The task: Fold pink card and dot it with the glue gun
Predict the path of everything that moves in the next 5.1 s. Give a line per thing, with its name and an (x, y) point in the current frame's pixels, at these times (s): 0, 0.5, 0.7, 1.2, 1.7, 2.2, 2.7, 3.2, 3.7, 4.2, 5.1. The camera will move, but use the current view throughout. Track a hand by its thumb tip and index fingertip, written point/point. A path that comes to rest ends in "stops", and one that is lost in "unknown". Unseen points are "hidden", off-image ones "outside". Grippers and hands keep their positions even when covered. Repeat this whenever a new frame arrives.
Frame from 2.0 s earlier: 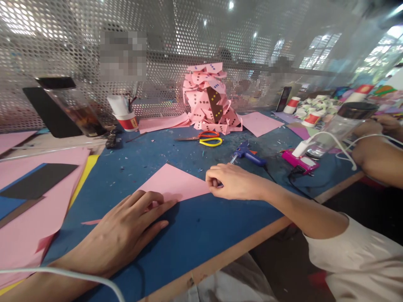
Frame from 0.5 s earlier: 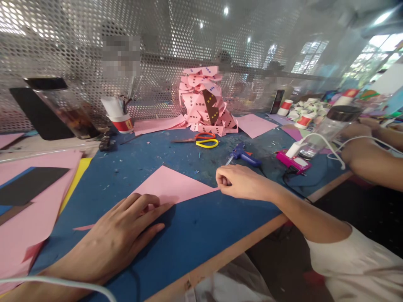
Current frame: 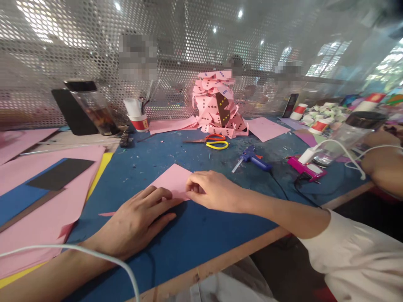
left hand: (172, 213)/(184, 202) (180, 198)/(177, 201) (180, 197)/(178, 199) (176, 198)/(179, 199) (168, 200)/(173, 200) (165, 201)/(167, 203) (161, 203)/(161, 205) (153, 205)/(152, 206) (142, 208)/(143, 209) (139, 209)/(140, 210) (126, 214)/(127, 214)

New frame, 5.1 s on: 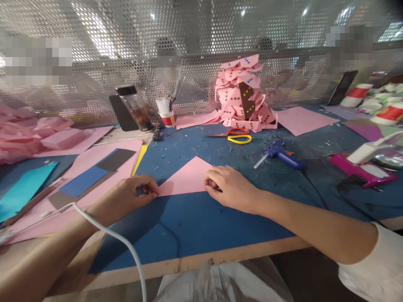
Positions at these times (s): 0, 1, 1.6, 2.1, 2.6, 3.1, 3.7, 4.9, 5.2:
left hand: (156, 195)/(157, 195) (158, 185)/(156, 187) (186, 188)/(187, 191) (185, 191)/(189, 190) (184, 191)/(189, 191) (183, 192)/(188, 191) stops

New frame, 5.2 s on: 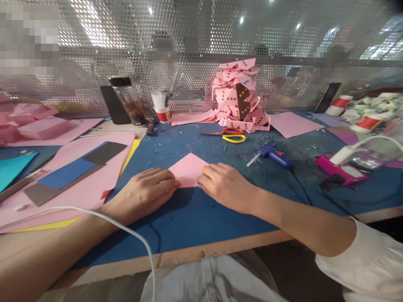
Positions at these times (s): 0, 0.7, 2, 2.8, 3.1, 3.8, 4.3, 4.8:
left hand: (174, 188)/(178, 187) (172, 189)/(177, 188) (176, 189)/(182, 184) (175, 189)/(181, 189) (176, 189)/(180, 190) (177, 188)/(173, 188) (165, 189)/(161, 191) (158, 189)/(152, 191)
right hand: (203, 183)/(205, 186) (202, 184)/(204, 185) (200, 181)/(202, 183) (199, 186)/(201, 185) (200, 185)/(201, 187) (202, 183)/(205, 183) (207, 182)/(210, 183) (216, 182)/(221, 181)

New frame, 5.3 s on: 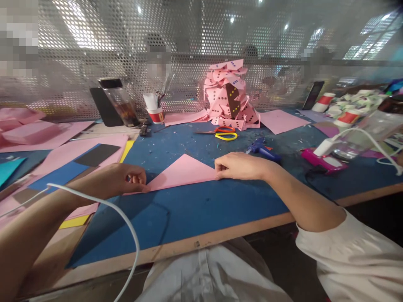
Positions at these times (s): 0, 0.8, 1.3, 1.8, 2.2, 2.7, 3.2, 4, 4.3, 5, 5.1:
left hand: (151, 188)/(141, 189) (147, 189)/(140, 191) (148, 189)/(139, 190) (154, 188)/(152, 186) (172, 185)/(164, 188) (172, 183)/(165, 187) (170, 182)/(167, 183) (166, 183)/(177, 185) (167, 186)/(179, 186) (167, 189)/(179, 185) (167, 190)/(177, 186)
right hand: (217, 178)/(222, 176) (221, 179)/(227, 176) (220, 179)/(230, 175) (221, 179)/(230, 176) (221, 179)/(230, 176) (201, 177)/(204, 177) (203, 179)/(206, 177) (212, 178)/(211, 177) (217, 178)/(216, 177) (213, 177)/(212, 176) (209, 177)/(210, 178)

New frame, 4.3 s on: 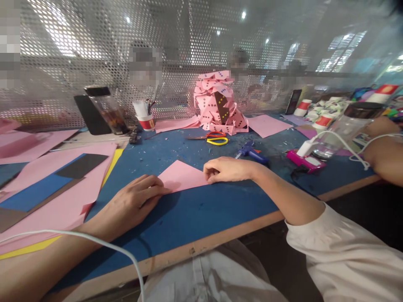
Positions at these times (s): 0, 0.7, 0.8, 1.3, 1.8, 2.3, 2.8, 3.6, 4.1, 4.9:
left hand: (159, 194)/(172, 193) (160, 197)/(172, 192) (160, 198)/(170, 194) (160, 197)/(170, 192) (160, 194)/(168, 191) (161, 194)/(168, 191) (163, 194)/(167, 193) (155, 194)/(160, 195) (155, 193)/(158, 195) (156, 189)/(151, 191)
right hand: (210, 182)/(209, 182) (206, 182)/(205, 181) (202, 182)/(203, 183) (200, 181)/(203, 184) (198, 183)/(200, 183) (197, 182)/(199, 184) (197, 182)/(199, 183) (199, 180)/(201, 184) (198, 181)/(201, 183) (203, 180)/(205, 181)

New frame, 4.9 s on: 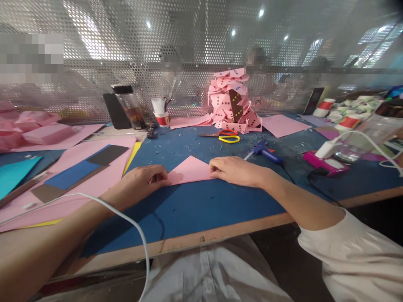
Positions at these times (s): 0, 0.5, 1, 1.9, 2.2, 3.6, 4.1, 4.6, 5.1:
left hand: (170, 180)/(165, 181) (169, 180)/(163, 182) (166, 180)/(158, 183) (162, 182)/(155, 184) (160, 182)/(156, 183) (177, 180)/(174, 183) (178, 180)/(175, 183) (179, 179)/(174, 182) (177, 180)/(178, 181)
right hand: (214, 174)/(216, 176) (216, 174)/(219, 174) (219, 174)/(220, 174) (225, 172)/(221, 174) (226, 172)/(222, 174) (219, 172)/(216, 175) (200, 177)/(204, 178) (202, 176)/(203, 177) (204, 176)/(203, 177)

